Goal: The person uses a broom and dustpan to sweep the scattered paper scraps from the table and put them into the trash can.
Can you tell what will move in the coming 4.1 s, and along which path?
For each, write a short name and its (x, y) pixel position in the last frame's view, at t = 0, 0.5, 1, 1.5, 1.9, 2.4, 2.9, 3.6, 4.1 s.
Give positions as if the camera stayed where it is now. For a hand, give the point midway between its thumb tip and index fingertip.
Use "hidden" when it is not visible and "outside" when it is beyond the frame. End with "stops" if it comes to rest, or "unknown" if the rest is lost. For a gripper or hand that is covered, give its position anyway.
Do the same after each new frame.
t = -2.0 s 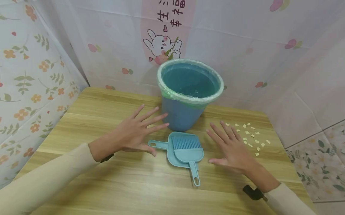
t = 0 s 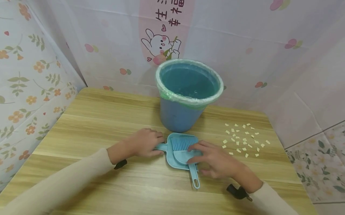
small light blue hand broom: (188, 156) (187, 156) (187, 155) (187, 153) (190, 150) (204, 145) (213, 143) (216, 145) (216, 147)
right hand: (196, 168) (193, 168) (191, 167) (191, 164) (194, 160) (205, 150) (215, 144) (219, 141) (218, 142)

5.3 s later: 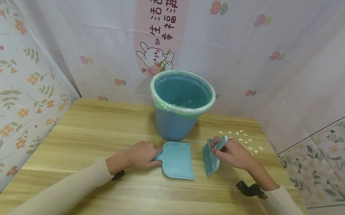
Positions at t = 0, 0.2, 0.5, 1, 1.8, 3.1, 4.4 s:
small light blue hand broom: (213, 155) (213, 155) (216, 150) (226, 145) (232, 145) (222, 147) (227, 142)
small pile of yellow paper scraps: (224, 151) (224, 151) (224, 151) (224, 151) (224, 151) (217, 154) (214, 155)
right hand: (215, 150) (216, 148) (220, 145) (229, 139) (234, 138) (221, 142) (228, 140)

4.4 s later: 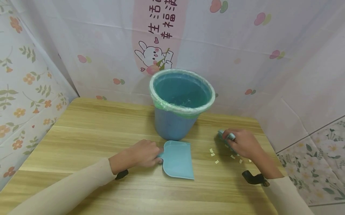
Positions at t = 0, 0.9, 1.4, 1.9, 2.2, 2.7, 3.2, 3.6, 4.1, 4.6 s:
small light blue hand broom: (227, 141) (218, 146) (218, 146) (213, 139) (207, 145) (214, 146) (224, 150) (223, 154) (211, 150) (217, 146)
small pile of yellow paper scraps: (214, 155) (211, 153) (211, 153) (211, 154) (211, 154) (208, 156) (208, 156) (208, 156) (207, 155) (204, 156)
right hand: (228, 140) (220, 145) (219, 144) (217, 145) (213, 151) (217, 147) (225, 146) (221, 150) (210, 149) (220, 143)

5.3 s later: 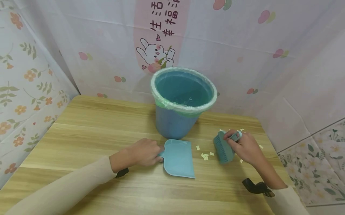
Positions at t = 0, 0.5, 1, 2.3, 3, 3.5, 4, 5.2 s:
small light blue hand broom: (225, 146) (212, 148) (204, 151) (204, 155) (191, 152) (197, 146) (204, 155) (199, 147)
small pile of yellow paper scraps: (205, 155) (204, 155) (203, 157) (198, 158) (181, 155) (176, 156) stops
right hand: (229, 139) (211, 146) (208, 157) (202, 148) (191, 146) (202, 139) (202, 148) (204, 139)

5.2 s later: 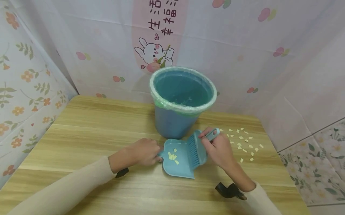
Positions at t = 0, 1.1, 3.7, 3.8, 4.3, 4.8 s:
light blue dustpan: (175, 157) (174, 156) (211, 122) (212, 118) (210, 94) (196, 80)
small light blue hand broom: (198, 148) (206, 151) (205, 157) (205, 155) (206, 151) (206, 151)
small pile of yellow paper scraps: (173, 156) (172, 156) (204, 121) (204, 118) (203, 96) (192, 82)
left hand: (161, 158) (160, 157) (179, 120) (180, 117) (178, 96) (170, 83)
right hand: (204, 139) (210, 141) (209, 136) (210, 136) (211, 142) (211, 143)

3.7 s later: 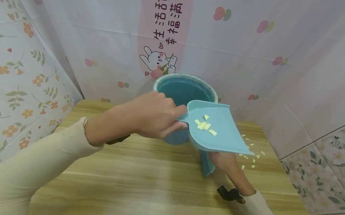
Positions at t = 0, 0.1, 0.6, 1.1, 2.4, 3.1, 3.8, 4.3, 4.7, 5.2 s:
light blue dustpan: (212, 126) (213, 122) (211, 100) (198, 85) (177, 87) (182, 87) (182, 81) (182, 87) (188, 97) (190, 115)
small pile of yellow paper scraps: (205, 125) (205, 122) (204, 101) (194, 88) (173, 87) hidden hidden hidden hidden hidden
left hand: (182, 124) (182, 120) (181, 100) (173, 89) (161, 86) (164, 77) (161, 82) (159, 89) (160, 102) (165, 118)
right hand: (211, 141) (211, 141) (212, 147) stops

